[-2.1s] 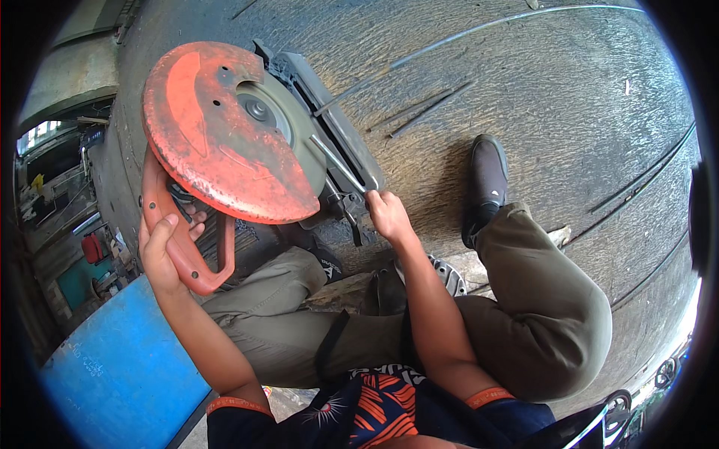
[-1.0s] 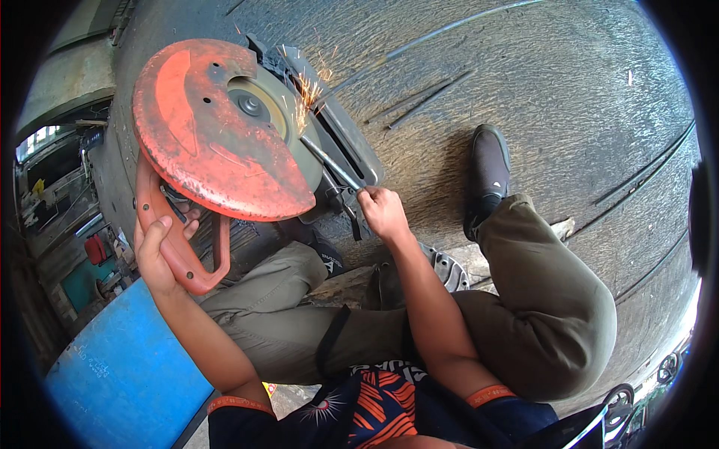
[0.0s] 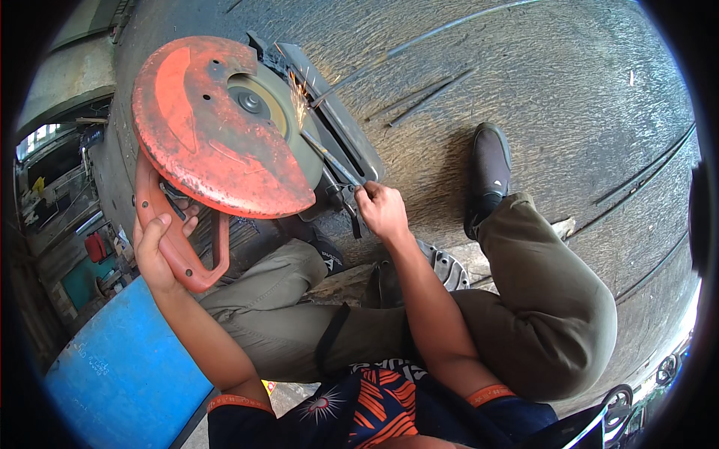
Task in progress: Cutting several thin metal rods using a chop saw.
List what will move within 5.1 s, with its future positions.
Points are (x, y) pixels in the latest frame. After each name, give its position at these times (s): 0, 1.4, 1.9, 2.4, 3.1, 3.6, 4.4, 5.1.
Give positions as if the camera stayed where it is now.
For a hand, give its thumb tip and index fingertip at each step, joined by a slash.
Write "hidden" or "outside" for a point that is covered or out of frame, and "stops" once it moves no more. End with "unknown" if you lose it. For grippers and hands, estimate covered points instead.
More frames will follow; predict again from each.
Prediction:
left hand: (164, 219)/(160, 181) (159, 204)/(155, 171) (158, 201)/(152, 166) (158, 203)/(155, 168) (157, 199)/(150, 170) (159, 201)/(158, 179) (156, 201)/(155, 177) (157, 202)/(155, 171)

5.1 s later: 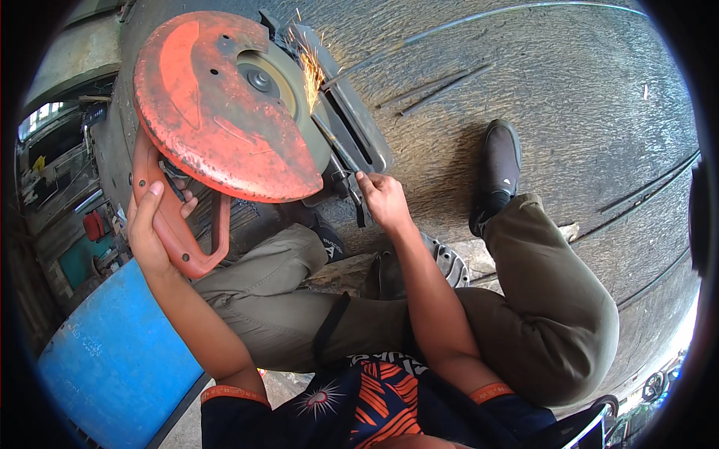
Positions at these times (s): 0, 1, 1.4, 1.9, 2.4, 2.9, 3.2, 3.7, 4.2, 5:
left hand: (156, 181)/(156, 148) (154, 180)/(157, 155) (155, 179)/(155, 148) (157, 181)/(161, 163) (156, 178)/(161, 158) stops
right hand: (359, 173)/(368, 191) (359, 175)/(370, 190) (359, 172)/(366, 194) (366, 168)/(367, 187) (361, 171)/(367, 193) (356, 176)/(364, 196) (354, 177)/(365, 195) (351, 182)/(368, 194) (349, 187)/(367, 194) (365, 173)/(364, 195)

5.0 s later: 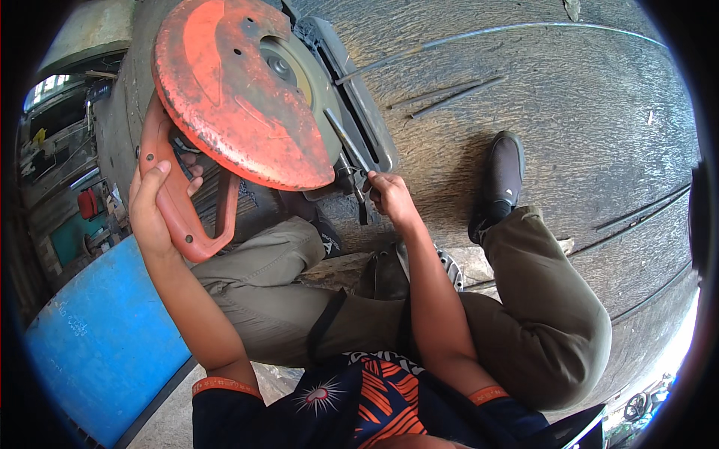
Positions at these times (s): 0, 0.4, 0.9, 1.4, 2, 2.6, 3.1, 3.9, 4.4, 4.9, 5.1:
U-shaped bent metal rod: (349, 143) (346, 143) (349, 144) (364, 132) (360, 133) (351, 140) (352, 142) (354, 141) (364, 135) (358, 139) (354, 140)
right hand: (371, 171)/(368, 193) (360, 177)/(369, 196) (361, 184)/(372, 191) (381, 165)/(378, 181) (381, 164)/(369, 186) (377, 168)/(372, 189) (374, 170)/(382, 190) (373, 177)/(384, 183) (384, 169)/(385, 179) (382, 169)/(381, 183) (378, 170)/(380, 182)

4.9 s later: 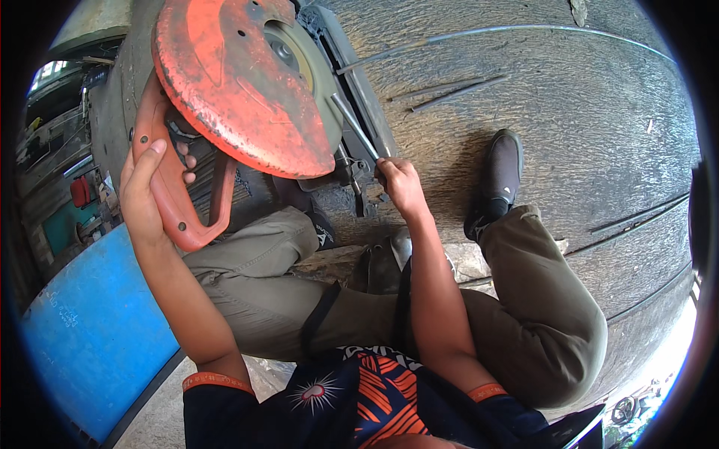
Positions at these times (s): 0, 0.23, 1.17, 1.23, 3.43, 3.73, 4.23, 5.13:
right hand: (381, 160)/(379, 175) (377, 162)/(378, 173) (370, 167)/(376, 169) (371, 167)/(376, 168) (365, 163)/(373, 180) (363, 163)/(376, 179) (375, 159)/(373, 177) (373, 165)/(367, 183)

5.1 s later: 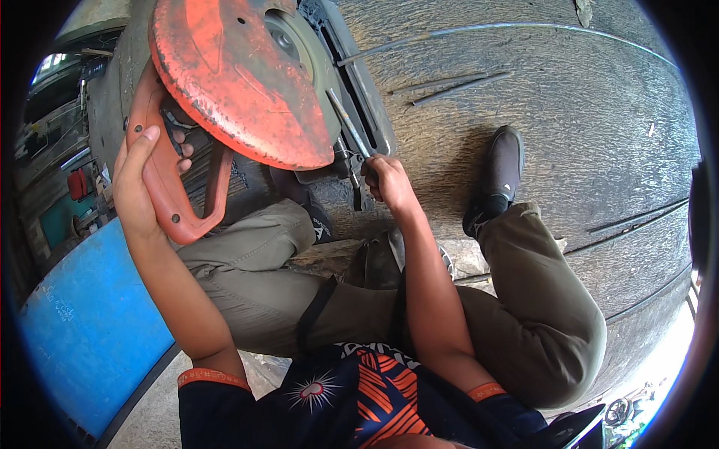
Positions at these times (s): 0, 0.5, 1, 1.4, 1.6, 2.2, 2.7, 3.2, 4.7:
U-shaped bent metal rod: (351, 126) (349, 125) (350, 124) (349, 123) (349, 126) (355, 121) (355, 120) (349, 121) (364, 118)
right hand: (372, 159)/(366, 176) (368, 159)/(364, 173) (364, 159)/(370, 172) (363, 159)/(373, 170) (362, 161)/(374, 170) (383, 150)/(373, 166) (382, 152)/(375, 163) (371, 156)/(371, 164) (387, 151)/(375, 172)

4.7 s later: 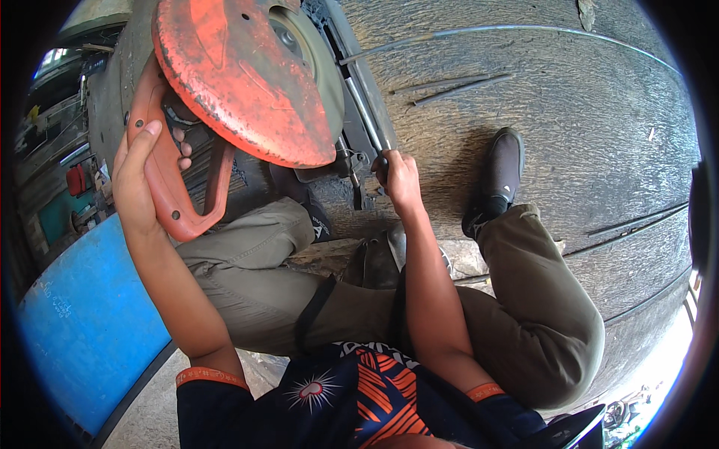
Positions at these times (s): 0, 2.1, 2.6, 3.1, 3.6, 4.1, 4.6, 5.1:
U-shaped bent metal rod: (365, 117) (356, 123) (366, 118) (358, 120) (350, 121) (351, 121) (365, 112) (360, 115)
right hand: (388, 150)/(375, 172) (364, 158)/(376, 166) (382, 151)/(371, 169) (378, 153)/(368, 173) (365, 155)/(366, 173) (364, 155)/(371, 170) (382, 146)/(377, 160) (381, 151)/(369, 167)

